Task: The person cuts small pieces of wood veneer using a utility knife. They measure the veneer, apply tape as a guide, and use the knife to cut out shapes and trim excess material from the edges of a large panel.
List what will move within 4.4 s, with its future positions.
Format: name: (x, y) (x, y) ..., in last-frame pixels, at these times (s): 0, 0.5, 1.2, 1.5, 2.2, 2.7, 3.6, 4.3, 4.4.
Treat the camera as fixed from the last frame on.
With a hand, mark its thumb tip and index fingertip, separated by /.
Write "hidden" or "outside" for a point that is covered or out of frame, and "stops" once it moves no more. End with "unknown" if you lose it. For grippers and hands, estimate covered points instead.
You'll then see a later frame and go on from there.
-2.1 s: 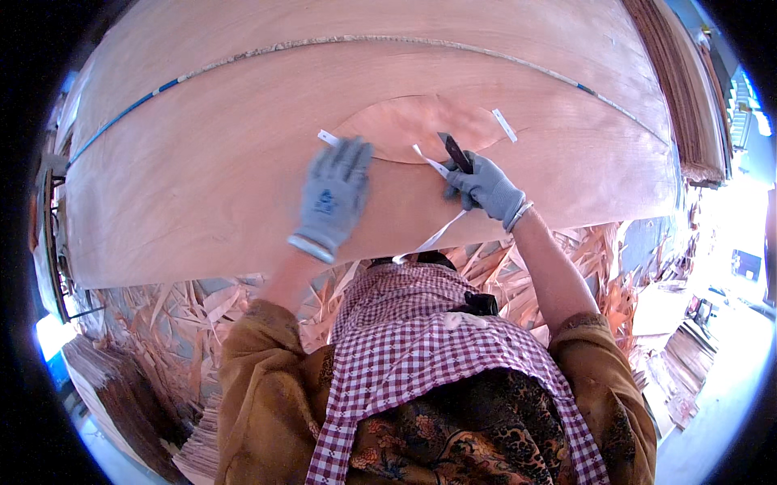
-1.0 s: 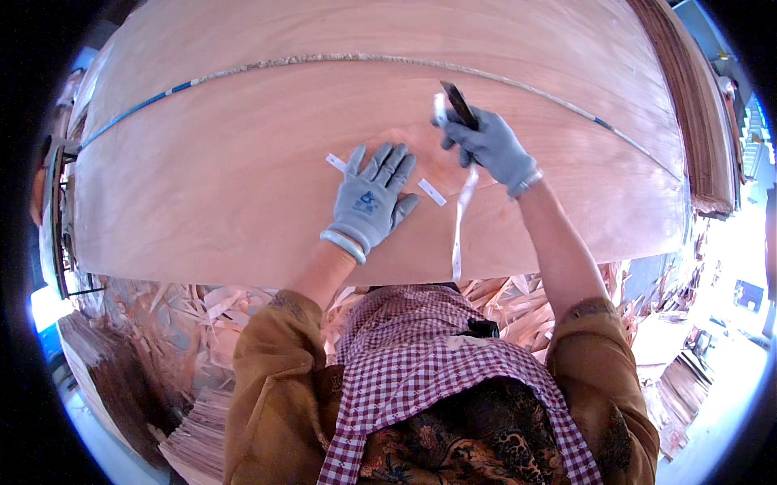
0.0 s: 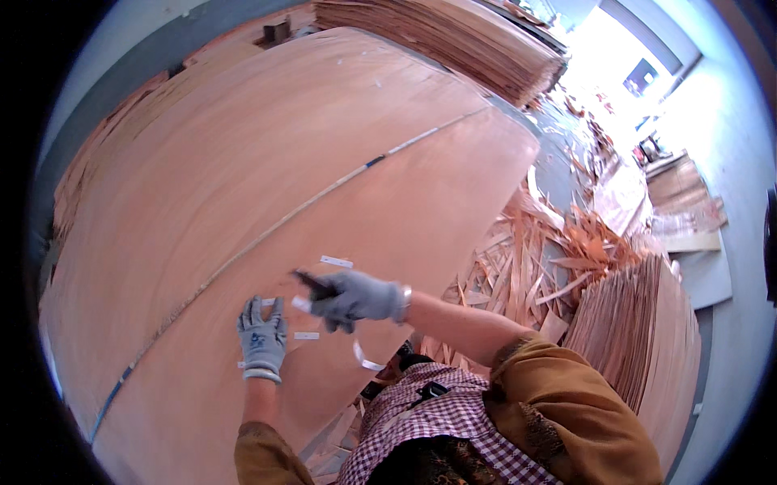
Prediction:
black utility knife: (313, 285) (515, 244) (489, 221) (495, 237) (529, 255) (619, 237) (587, 147) (536, 104) (526, 104)
long white tape strip: (357, 346) (499, 278) hidden hidden hidden (599, 242) (575, 147) (534, 106) (527, 106)
large veneer panel: (273, 242) (273, 242) (311, 217) (316, 214) (448, 70) stops
left hand: (281, 322)/(274, 303) (330, 406)/(359, 408) (307, 403)/(322, 406) (304, 424)/(317, 425) (347, 409)/(343, 409) (451, 272)/(446, 285) (557, 146)/(557, 153) (529, 106)/(527, 104) (525, 106)/(524, 106)
right hand: (305, 309)/(312, 308) (506, 247)/(502, 253) (473, 226)/(477, 231) (483, 243)/(484, 250) (521, 266)/(520, 267) (612, 238)/(610, 235) (583, 149)/(577, 147) (538, 107)/(533, 107) (531, 108)/(527, 109)

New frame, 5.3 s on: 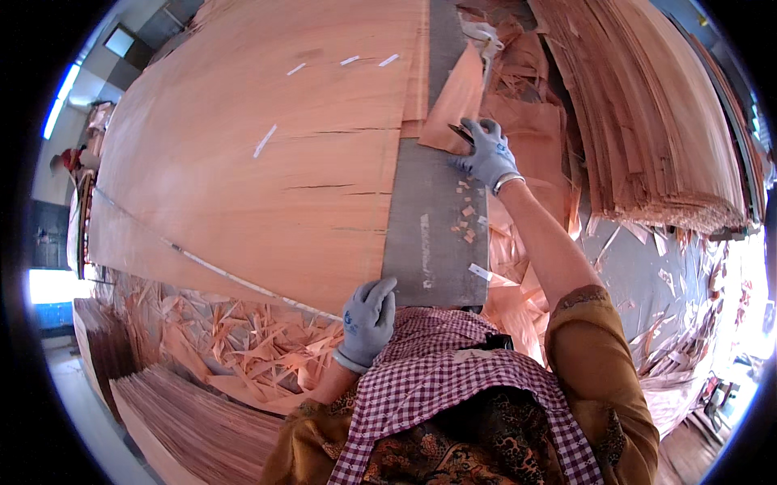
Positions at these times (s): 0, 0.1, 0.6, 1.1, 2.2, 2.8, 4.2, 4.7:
black utility knife: (463, 135) (466, 132) (555, 251) (550, 275) (459, 242) (481, 199) (554, 228) (686, 267)
long split veneer piece: hidden hidden hidden hidden hidden (486, 198) (535, 199) (635, 268)
rectangular veneer scrap: hidden hidden hidden (551, 179) (497, 195) hidden hidden hidden
left hand: (390, 295)/(392, 281) (377, 299)/(379, 284) (404, 297)/(423, 279) (460, 162)/(454, 133) (443, 170)/(430, 147) (458, 154)/(446, 134) (460, 171)/(446, 140) (519, 189)/(518, 172)
right hand: (460, 157)/(466, 125) (459, 159)/(464, 126) (549, 260)/(541, 260) (543, 284)/(540, 286) (460, 250)/(455, 249) (476, 207)/(473, 205) (545, 233)/(539, 231) (673, 279)/(663, 278)

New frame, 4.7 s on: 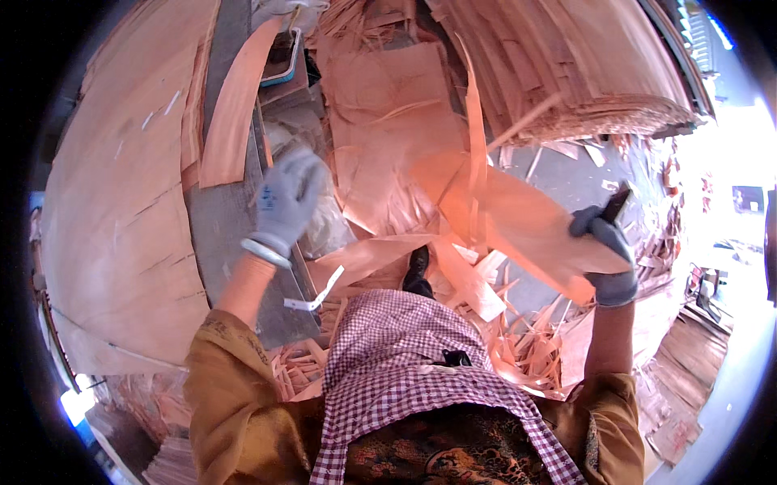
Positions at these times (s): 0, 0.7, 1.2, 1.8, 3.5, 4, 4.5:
black utility knife: (616, 204) (546, 190) (480, 181) (199, 295) (366, 318) (277, 321) (223, 228)
long split veneer piece: (528, 224) (566, 145) (163, 256) (162, 285) (185, 257) (174, 263) (175, 266)
left hand: (321, 177)/(315, 157) (465, 111)/(462, 107) (81, 298)/(76, 292) (151, 309)/(148, 312) (162, 307)/(154, 294) (150, 314)/(141, 300) (214, 245)/(203, 219)
right hand: (596, 226)/(580, 229) (627, 249)/(621, 250) (473, 188)/(466, 180) (212, 293)/(174, 278) (362, 336)/(379, 329) (279, 340)/(282, 329) (217, 240)/(227, 242)

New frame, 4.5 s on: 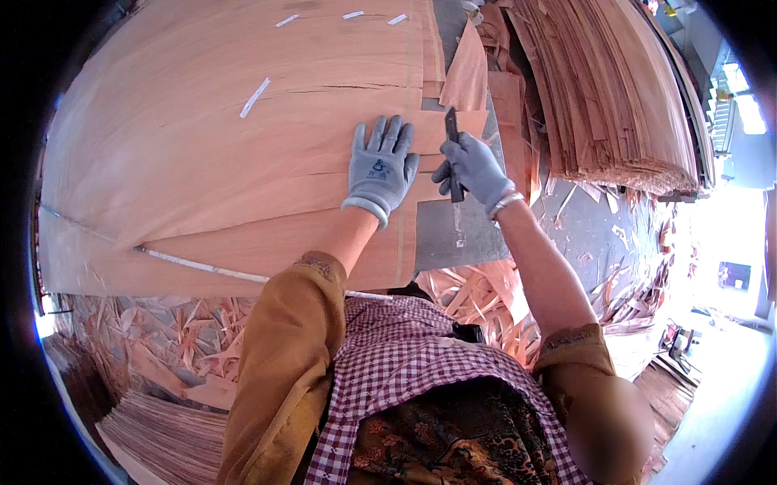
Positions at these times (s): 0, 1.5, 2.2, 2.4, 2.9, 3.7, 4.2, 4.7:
black utility knife: (453, 139) (478, 157) (394, 149) (398, 142) (401, 142) (198, 203) (312, 197) (368, 196)
long split veneer piece: (328, 164) (332, 162) (296, 162) (286, 148) (272, 182) (260, 164) (270, 174) (303, 161)
small rectangular veneer offcut: hidden (461, 188) (443, 197) stops
left hand: (411, 154)/(406, 127) (280, 187)/(271, 159) (235, 213)/(226, 194) (220, 179)/(215, 163) (207, 213)/(201, 192) (205, 219)/(183, 211) (206, 209)/(185, 197) (284, 183)/(279, 159)
right hand: (442, 147)/(442, 154) (482, 179)/(477, 179) (404, 164)/(403, 153) (405, 160)/(405, 149) (403, 158)/(407, 151) (212, 209)/(226, 200) (329, 206)/(342, 195) (389, 202)/(399, 192)

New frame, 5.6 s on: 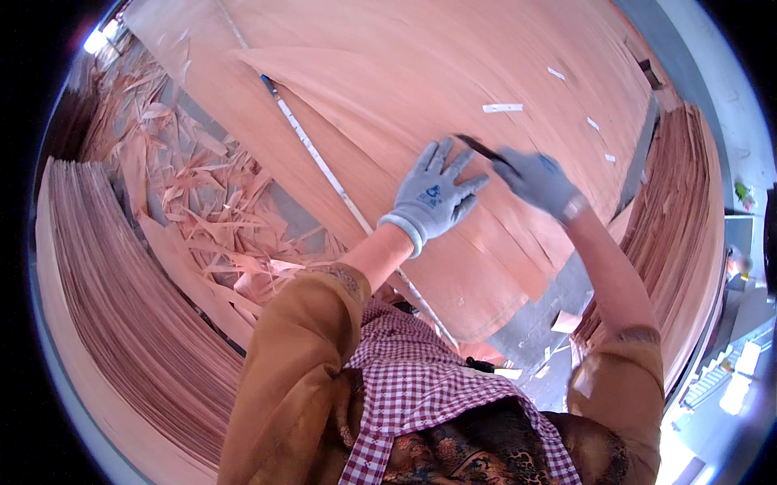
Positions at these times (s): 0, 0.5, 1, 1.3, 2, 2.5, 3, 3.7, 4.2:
black utility knife: (481, 149) (449, 132) (552, 212) (596, 279) (511, 217) (512, 219) (522, 248) (557, 352) (546, 293)
long white tape strip: (548, 353) (548, 353) (548, 353) (548, 353) (548, 353) (548, 353) (548, 353) (543, 350) (533, 312)
long split veneer piece: (461, 206) (473, 207) (480, 214) (477, 209) (458, 177) (460, 188) (463, 194) stops
forked veneer offcut: hidden hidden hidden hidden (335, 79) (386, 27) (573, 54) (535, 57) (535, 57)
left hand: (474, 196)/(484, 177) (468, 197)/(482, 179) (465, 194)/(482, 177) (466, 195)/(483, 179) (362, 159)/(383, 106) outside (487, 108)/(506, 101) (373, 208)/(383, 195) (356, 203)/(363, 189)
right hand: (498, 171)/(503, 168) (467, 150)/(470, 148) (559, 230)/(562, 225) (597, 286)/(599, 284) (503, 239)/(517, 224) (504, 241)/(518, 227) (525, 269)/(537, 248) (543, 361)/(544, 352) (533, 309)/(534, 303)

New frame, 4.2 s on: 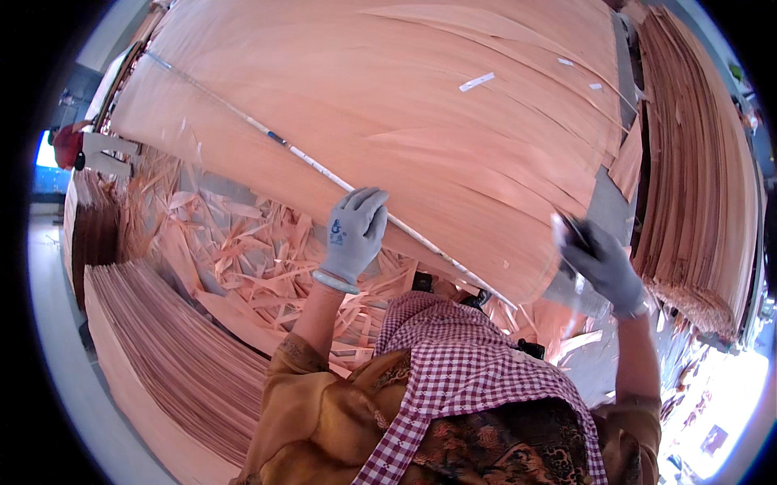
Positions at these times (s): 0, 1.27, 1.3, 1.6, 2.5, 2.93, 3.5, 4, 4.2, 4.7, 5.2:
black utility knife: (573, 230) (401, 152) (394, 154) (428, 150) (525, 175) (523, 197) (497, 229) (545, 220) (547, 233) (529, 290) (561, 223)
long white tape strip: (566, 251) (404, 196) (399, 197) (447, 207) (510, 191) (526, 247) (488, 231) (534, 228) (537, 232) (548, 219) (559, 215)
long split veneer piece: (480, 170) (489, 173) (485, 174) (501, 172) (488, 173) (494, 175) (497, 169) (515, 177) stops
left hand: (381, 209)/(383, 196) (377, 174)/(389, 148) (377, 173)/(390, 148) (372, 169)/(386, 150) (491, 158)/(507, 144) (468, 203)/(483, 169) (480, 229)/(498, 207) (518, 213)/(515, 226) (524, 207)/(521, 218) (535, 174)/(531, 169) (556, 172)/(555, 161)
right hand: (566, 248)/(566, 244) (393, 177)/(398, 182) (390, 180)/(394, 185) (432, 174)/(429, 173) (512, 201)/(507, 209) (515, 217)/(512, 214) (487, 242)/(489, 244) (537, 242)/(527, 241) (541, 252)/(530, 250) (534, 292)/(538, 292) (546, 239)/(542, 236)

